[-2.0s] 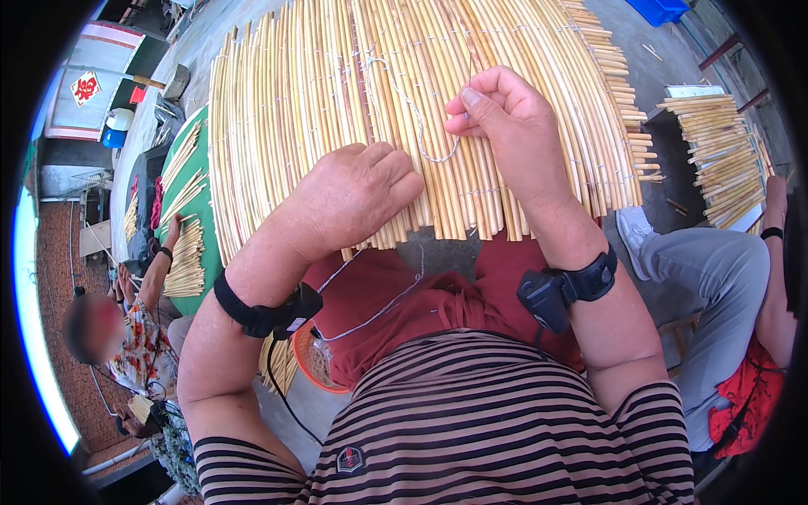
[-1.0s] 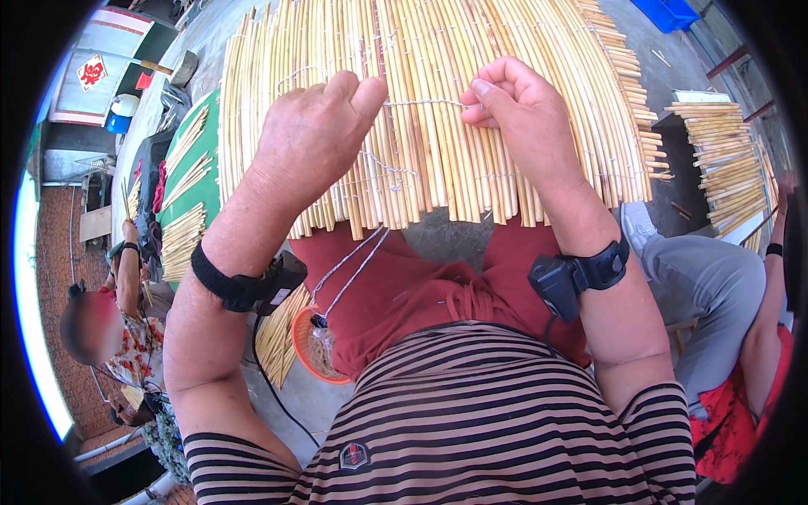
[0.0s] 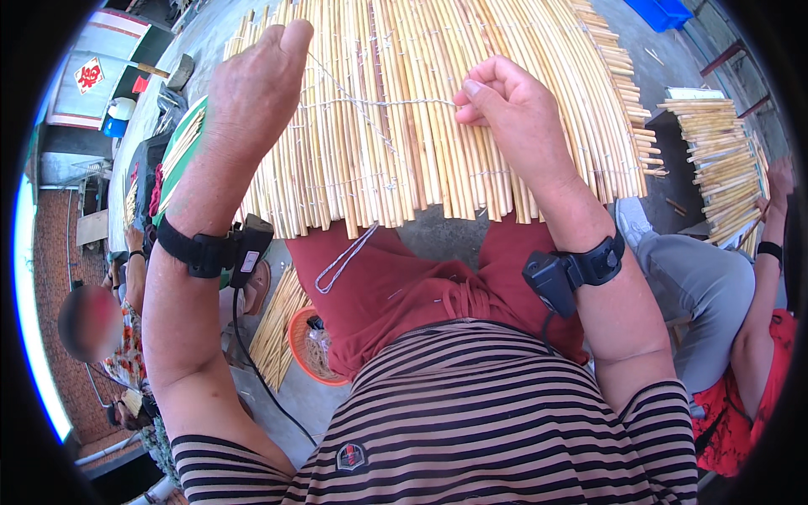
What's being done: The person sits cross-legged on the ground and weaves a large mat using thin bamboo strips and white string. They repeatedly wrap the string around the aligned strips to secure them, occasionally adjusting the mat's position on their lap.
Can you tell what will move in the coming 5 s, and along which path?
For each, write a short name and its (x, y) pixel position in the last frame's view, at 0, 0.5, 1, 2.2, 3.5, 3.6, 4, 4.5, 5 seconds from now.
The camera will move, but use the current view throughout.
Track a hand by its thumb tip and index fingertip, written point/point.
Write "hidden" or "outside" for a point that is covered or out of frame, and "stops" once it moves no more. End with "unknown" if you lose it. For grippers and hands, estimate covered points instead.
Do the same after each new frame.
woven bamboo strip mat: (427, 82) (427, 82) (427, 82) (380, 83) hidden hidden (331, 24) (399, 71) (403, 88)
white string: (372, 102) (387, 103) (352, 104) (318, 113) (493, 186) (494, 193) (582, 241) (589, 236) (576, 233)
left hand: (287, 56)/(287, 48) (354, 150)/(366, 121) (244, 40)/(244, 31) (385, 194)/(404, 161) (130, 132)/(113, 129) (139, 129)/(119, 124) (430, 112)/(436, 70) (412, 231)/(397, 149) (416, 222)/(404, 182)
right hand: (471, 81)/(469, 87) (468, 82)/(466, 88) (466, 83)/(464, 89) (391, 155)/(398, 148) (634, 272)/(634, 267) (634, 257)/(632, 249) (435, 154)/(432, 131) (438, 155)/(411, 140) (468, 160)/(439, 161)

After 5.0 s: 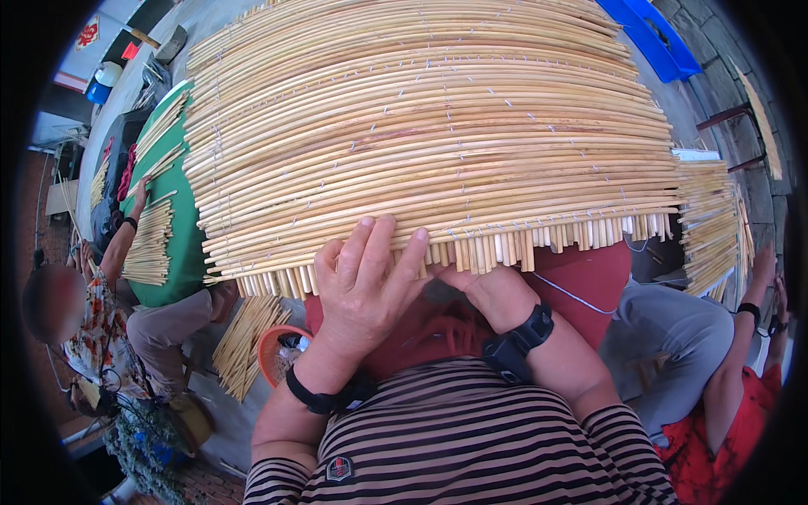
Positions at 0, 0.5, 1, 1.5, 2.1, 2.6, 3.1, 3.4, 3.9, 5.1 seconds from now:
woven bamboo strip mat: (429, 120) (428, 127) (436, 126) (443, 94) (457, 97) stops
white string: (578, 299) (577, 296) (576, 296) (526, 293) (516, 475) (465, 449) (512, 408) (473, 457) (446, 388) (422, 326)
left hand: (422, 273)/(421, 234) (423, 271)/(419, 233) (425, 269)/(425, 234) (427, 241)/(424, 188) outside unknown
right hand: (481, 208)/(449, 204) (479, 218)/(454, 217) (438, 210)/(433, 207) (451, 281)/(441, 290) (564, 407)/(553, 406) (592, 378)/(583, 381) (530, 438)/(531, 431) (568, 402)/(568, 400) (599, 338)/(598, 342) (626, 338)/(630, 346)

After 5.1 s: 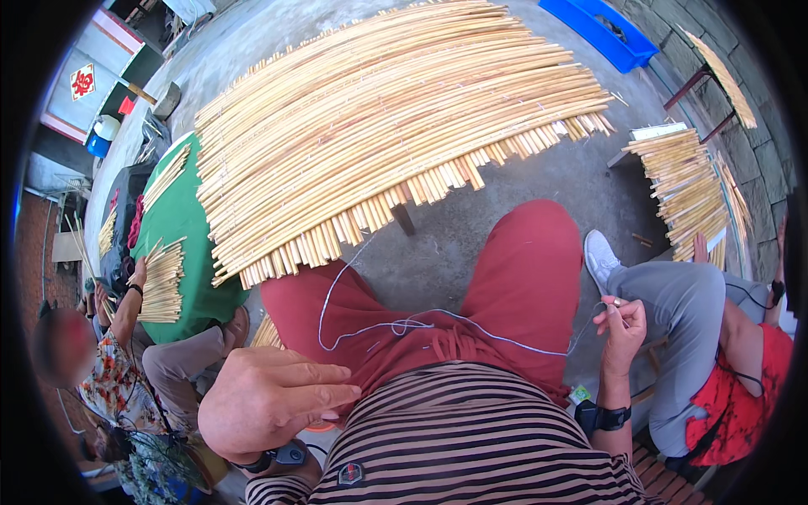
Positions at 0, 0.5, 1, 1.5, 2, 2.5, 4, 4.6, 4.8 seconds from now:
woven bamboo strip mat: (385, 120) (384, 121) (388, 116) (402, 111) outside outside (393, 195) (380, 199) (387, 200)
white string: (410, 324) (412, 326) (418, 331) (429, 328) (414, 326) (412, 319) (395, 316) (376, 313) (384, 307)
metal sewing needle: hidden hidden hidden hidden hidden hidden (367, 195) (349, 203) (370, 198)
left hand: (335, 412)/(355, 393) (384, 239)/(359, 183) (395, 210)/(381, 180) (382, 203)/(375, 178) (154, 61)/(151, 57) unknown
right hand: (612, 306)/(618, 312) (476, 277)/(480, 276) (461, 277)/(463, 281) (466, 286)/(469, 288) (462, 289)/(462, 290) (466, 294)/(461, 297) (385, 189)/(381, 200) (363, 204)/(361, 216) (387, 193)/(384, 202)

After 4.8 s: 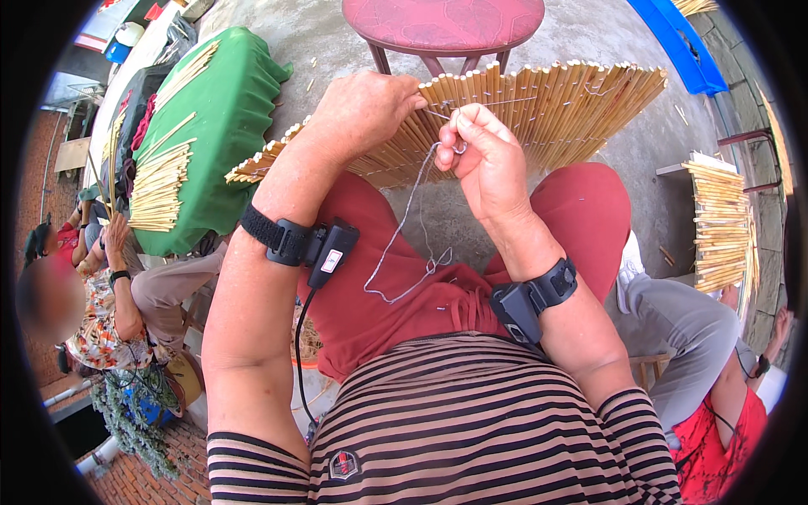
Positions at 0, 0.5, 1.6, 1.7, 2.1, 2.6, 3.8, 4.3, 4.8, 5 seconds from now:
woven bamboo strip mat: (448, 124) (459, 128) (454, 120) (452, 118) (452, 114) (452, 114) (465, 157) hidden (448, 40) (462, 54)
white string: (423, 252) (431, 259) (421, 243) (421, 239) (421, 235) (421, 236) (403, 262) (291, 493) (407, 288) (421, 274)
metal sewing needle: (438, 114) (456, 114) (443, 119) (444, 120) (441, 117) (442, 118) (445, 181) hidden hidden hidden
left hand: (421, 97)/(398, 97) (432, 97)/(418, 87) (418, 94)/(406, 82) (417, 94)/(406, 83) (416, 95)/(407, 83) (418, 94)/(408, 84) (416, 179)/(415, 166) unknown
right hand: (462, 113)/(455, 123) (477, 116)/(469, 127) (457, 138)/(453, 128) (453, 142)/(450, 127) (447, 140)/(445, 118) (449, 137)/(446, 118) (453, 195)/(432, 192) (397, 480)/(274, 93) (446, 158)/(439, 127) (450, 167)/(440, 149)

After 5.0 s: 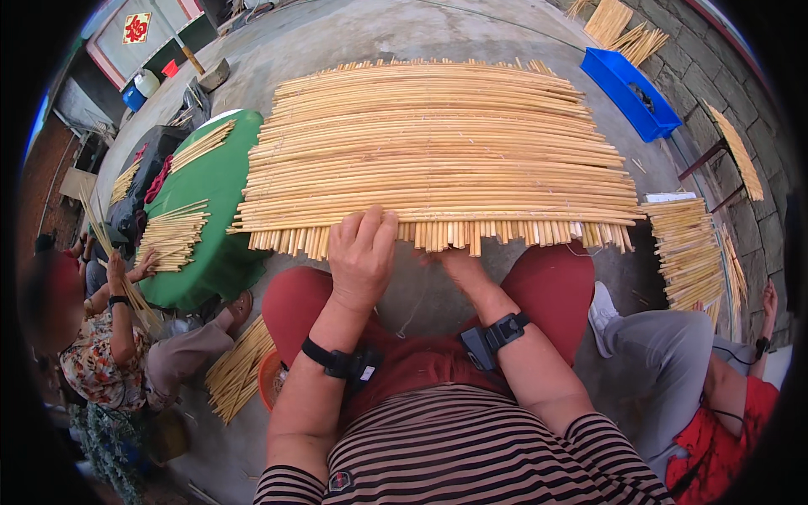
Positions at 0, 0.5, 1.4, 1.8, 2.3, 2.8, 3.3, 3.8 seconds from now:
woven bamboo strip mat: (429, 151) (420, 157) stops
left hand: (390, 233)/(391, 213) (374, 245)/(415, 254) (395, 224)/(399, 227) (393, 220)/(396, 220) (394, 219)/(395, 215) (394, 218)/(395, 215) (394, 219)/(397, 223) (391, 223)/(398, 227)
right hand: (425, 240)/(417, 227) (442, 225)/(434, 213) stops

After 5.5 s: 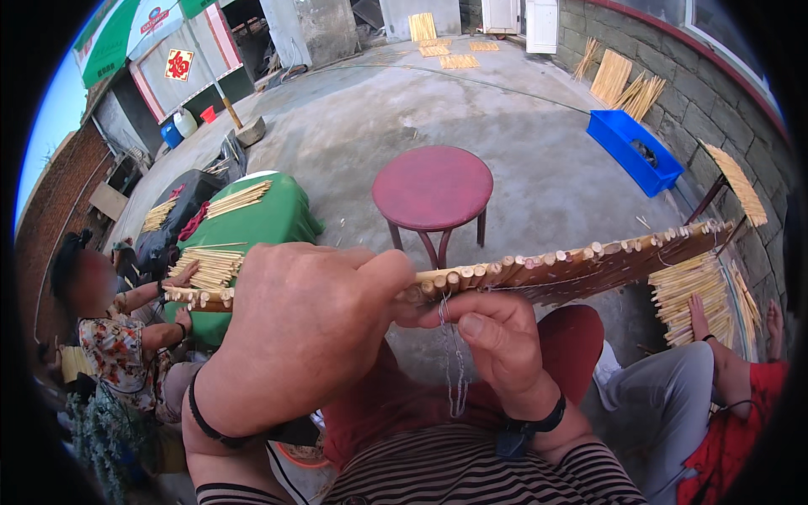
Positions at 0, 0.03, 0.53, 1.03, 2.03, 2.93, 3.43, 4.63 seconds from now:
woven bamboo strip mat: (473, 280) (464, 278) (449, 291) (453, 268) (451, 283) (447, 283) (446, 284) (440, 327)
white string: (453, 360) (451, 362) (434, 371) (444, 351) (457, 371) (449, 362) (448, 362) (436, 389)
left hand: (385, 306)/(383, 283) (386, 298)/(385, 276) (396, 297)/(390, 287) (418, 275)/(410, 265) (421, 276)/(409, 274) (415, 288)/(410, 281) (415, 288)/(409, 282) (418, 356)/(422, 337)
right hand: (457, 323)/(424, 316) (450, 309)/(421, 306) (412, 300)/(409, 308) (428, 281)/(428, 290) (457, 323)/(458, 330) (438, 321)/(439, 310) (437, 317)/(437, 308) (449, 377)/(438, 373)

